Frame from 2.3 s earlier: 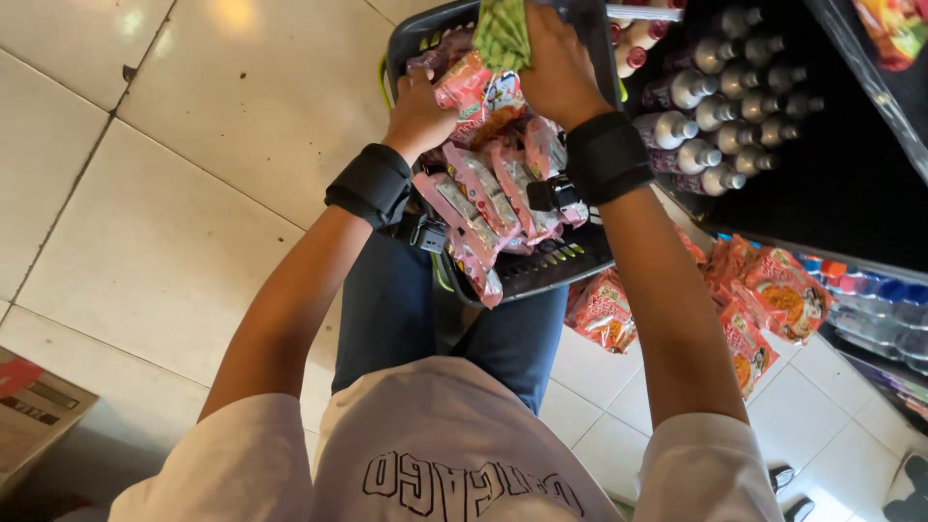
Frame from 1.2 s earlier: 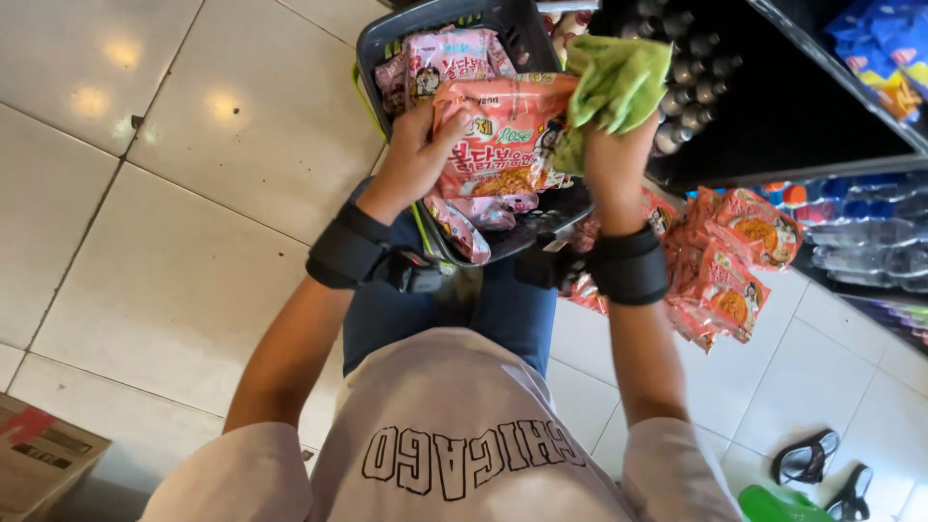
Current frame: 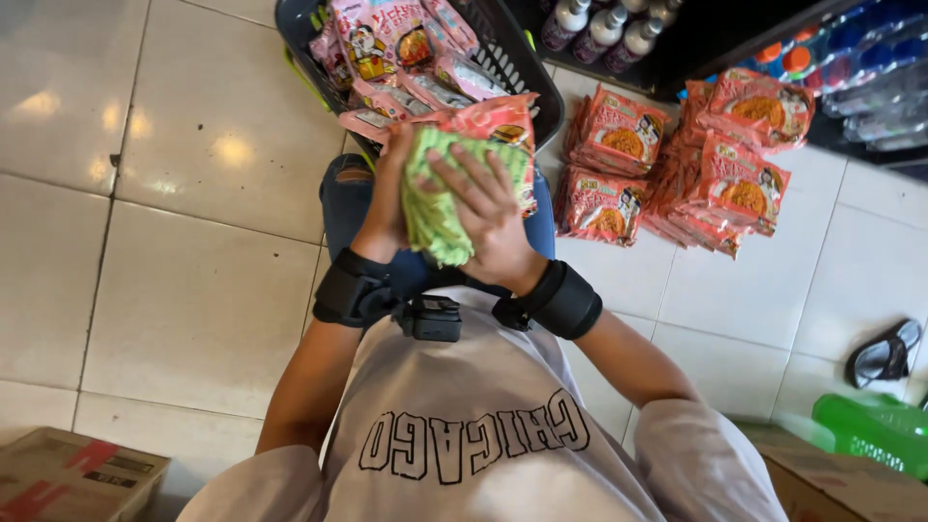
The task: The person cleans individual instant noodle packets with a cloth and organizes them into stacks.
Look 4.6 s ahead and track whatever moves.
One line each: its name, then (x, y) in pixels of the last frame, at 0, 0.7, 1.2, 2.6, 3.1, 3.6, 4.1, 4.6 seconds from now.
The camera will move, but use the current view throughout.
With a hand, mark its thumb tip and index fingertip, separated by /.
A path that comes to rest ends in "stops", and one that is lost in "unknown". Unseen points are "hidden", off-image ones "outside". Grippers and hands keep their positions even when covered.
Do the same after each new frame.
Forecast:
green striped cloth: (447, 196) (453, 202) (573, 134) (724, 210) (658, 188) (663, 192) (645, 241) (574, 236)
orange-red noodle packet: (481, 152) (473, 167) (470, 184) (656, 178) (623, 182) (631, 194) (623, 172) (669, 158)
left hand: (401, 126)/(436, 133) (412, 147)/(443, 149) (416, 164)/(428, 160) (639, 148)/(611, 125) (602, 209)/(599, 161) (619, 180)/(617, 145) (621, 149)/(596, 146) (607, 188)/(568, 154)
right hand: (429, 238)/(425, 180) (438, 243)/(425, 199) (550, 163)/(550, 136) (702, 206)/(697, 191) (648, 209)/(672, 181) (648, 211)/(676, 192) (641, 235)/(641, 227) (575, 217)/(570, 215)

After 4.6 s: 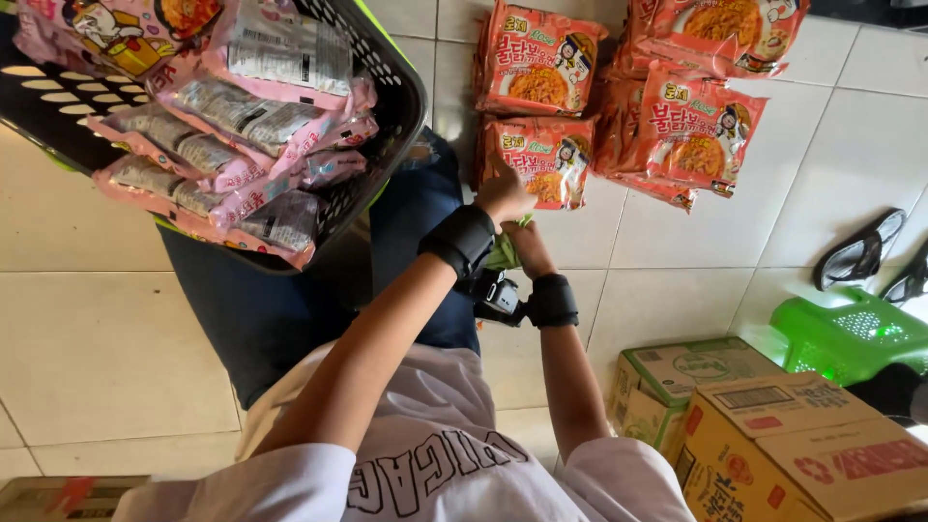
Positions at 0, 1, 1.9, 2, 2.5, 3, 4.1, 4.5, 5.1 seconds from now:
green striped cloth: (505, 244) (488, 236) (313, 101) (301, 102) (219, 80) (187, 81) (246, 146) (257, 168) (383, 141)
black plastic shopping basket: (210, 109) (211, 104) (128, 136) (109, 154) (35, 157) outside (13, 169) stops
pink noodle packet: (287, 55) (287, 55) (287, 55) (287, 55) (287, 55) (76, 77) (295, 107) (291, 114) (268, 168)
left hand: (530, 192)/(481, 147) (393, 135)/(395, 136) (316, 133)/(312, 133) (312, 130)/(304, 130) (204, 118)/(190, 121) (116, 80)/(71, 45) (233, 156)/(214, 96) (244, 183)/(224, 120) (173, 168)/(162, 119)
right hand: (502, 221)/(498, 217) (483, 237)/(480, 209) (329, 137)/(322, 91) (324, 132)/(313, 87) (255, 123)/(235, 75) (227, 117)/(198, 67) (273, 211)/(217, 153) (265, 227)/(218, 170) (336, 210)/(323, 118)

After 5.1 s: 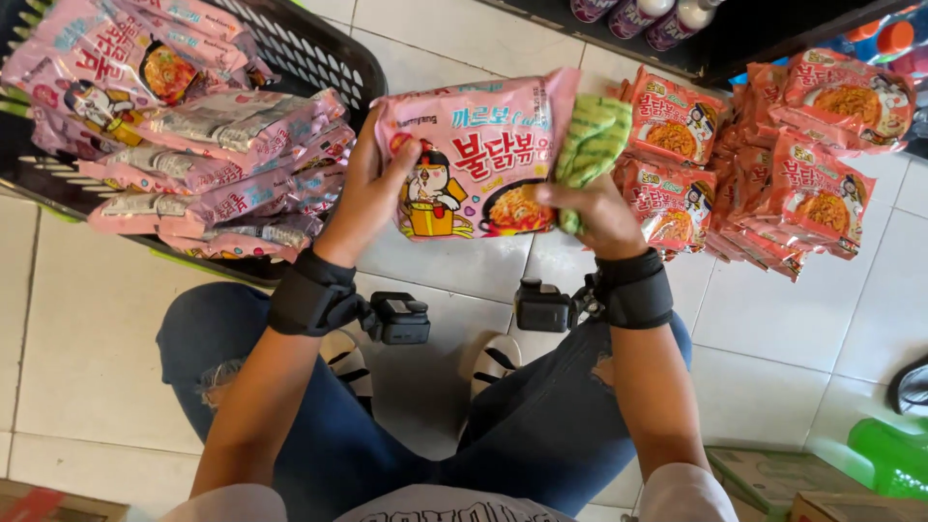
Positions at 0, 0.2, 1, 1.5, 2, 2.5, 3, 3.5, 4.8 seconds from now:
green striped cloth: (592, 145) (593, 143) (596, 147) (666, 124) (610, 164) (581, 182) (490, 82) (273, 145) (381, 238)
pink noodle packet: (473, 157) (488, 149) (521, 174) (596, 102) (565, 159) (555, 182) (546, 207) stops
pink noodle packet: (239, 125) (239, 125) (239, 125) (239, 125) (239, 125) (239, 125) (239, 125) (239, 138) (439, 174)
left hand: (416, 139)/(412, 103) (438, 141)/(416, 103) (489, 195)/(459, 131) (573, 109)/(520, 50) (542, 179)/(520, 130) (526, 197)/(512, 168) (489, 141)/(458, 107) (275, 159)/(257, 143) (403, 267)/(379, 196)
right hand: (536, 194)/(537, 123) (521, 185)/(541, 124) (600, 166)/(550, 153) (645, 98)/(633, 102) (586, 186)/(617, 156) (572, 211)/(581, 176) (521, 132)/(515, 86) (307, 191)/(268, 137) (358, 257)/(358, 198)

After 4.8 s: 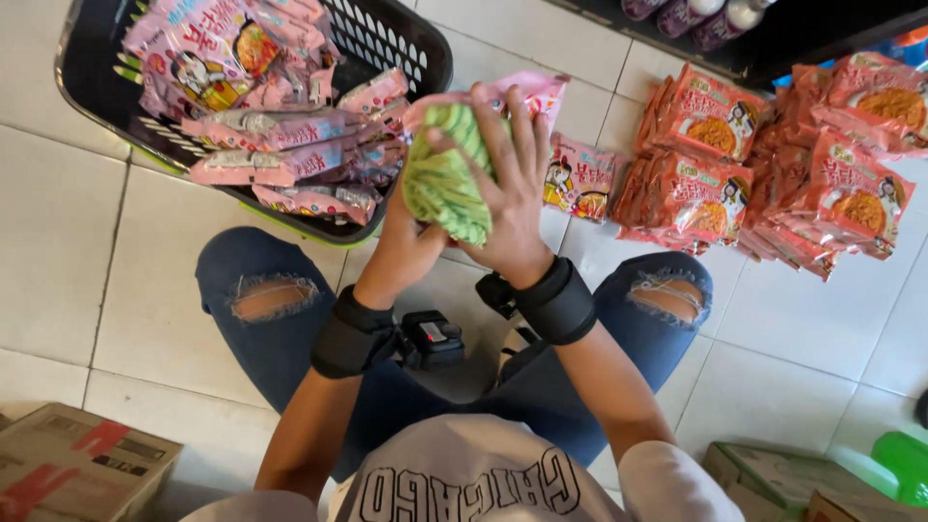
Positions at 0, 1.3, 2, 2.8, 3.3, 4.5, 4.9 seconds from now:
green striped cloth: (450, 174) (563, 116) (530, 147) (639, 144) (639, 145) (346, 73) (332, 111)
pink noodle packet: (496, 130) (443, 165) (467, 200) (566, 140) (591, 159) (543, 197) (543, 197)
pink noodle packet: hidden hidden hidden hidden hidden (306, 133) (270, 136)
left hand: (459, 214)/(442, 146) (397, 182)/(382, 131) (440, 205)/(426, 168) (494, 156)/(484, 126) (545, 183)/(543, 163) (310, 139)/(274, 115) (302, 133)/(293, 120)
right hand: (426, 192)/(434, 133) (556, 155)/(531, 133) (526, 206)/(488, 199) (597, 162)/(605, 133) (616, 177)/(659, 148) (367, 115)/(359, 74) (346, 145)/(338, 112)

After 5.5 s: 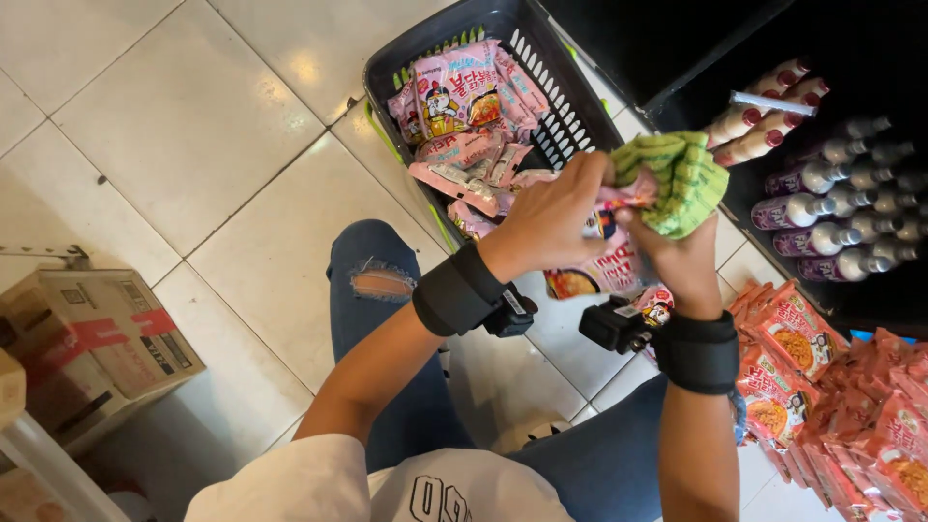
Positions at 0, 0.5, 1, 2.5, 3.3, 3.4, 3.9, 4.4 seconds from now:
green striped cloth: (676, 180) (621, 261) (635, 245) (672, 287) (720, 350) (776, 337) (765, 340) (708, 321)
pink noodle packet: (597, 239) (633, 212) (629, 221) (611, 314) (654, 290) (685, 288) (701, 317) (690, 310)
left hand: (621, 238)/(600, 177) (610, 227)/(601, 183) (598, 256)/(602, 210) (578, 284)/(582, 275) (643, 276)/(639, 259) (669, 278)/(658, 261) (695, 291)/(680, 285) (661, 299)/(652, 266)
right hand: (623, 213)/(641, 171) (585, 292)/(649, 265) (608, 275)/(680, 245) (661, 348)/(630, 318) (700, 366)/(684, 357) (757, 332)/(759, 317) (727, 343)/(754, 338) (692, 353)/(719, 323)

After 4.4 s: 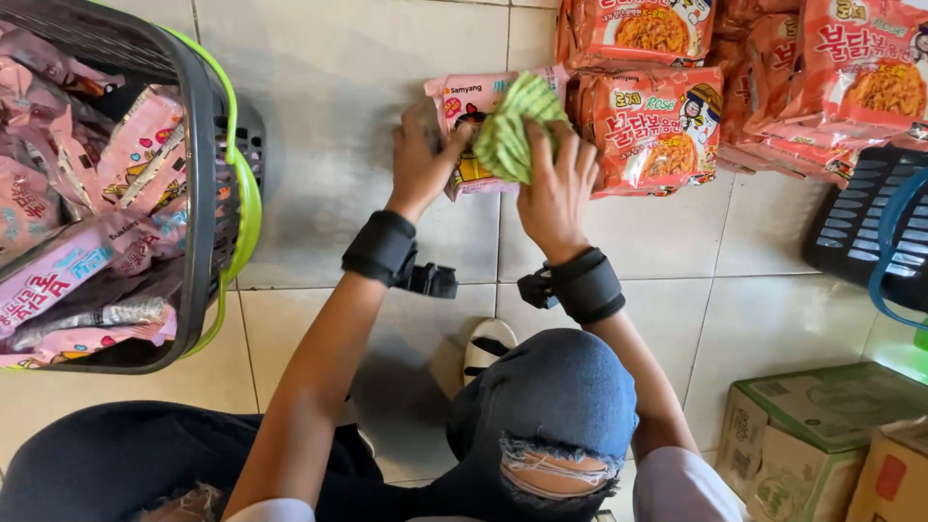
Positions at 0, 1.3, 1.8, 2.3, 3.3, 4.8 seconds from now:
green striped cloth: (518, 128) (484, 20) (142, 96) (98, 267) (172, 414) (297, 180)
pink noodle packet: (493, 128) (517, 10) (475, 68) (475, 68) (475, 68) hidden
pink noodle packet: hidden hidden (73, 313) (42, 319) (68, 427) (127, 427)
left hand: (465, 133)/(421, 102) (483, 76)/(453, 32) (49, 204)/outside (112, 284)/(94, 276) (143, 403)/(93, 346) (117, 392)/(109, 351)
right hand: (534, 179)/(527, 123) (523, 41)/(525, 5) (209, 113)/(141, 17) (162, 295)/(89, 249) (192, 455)/(187, 385) (300, 252)/(298, 146)

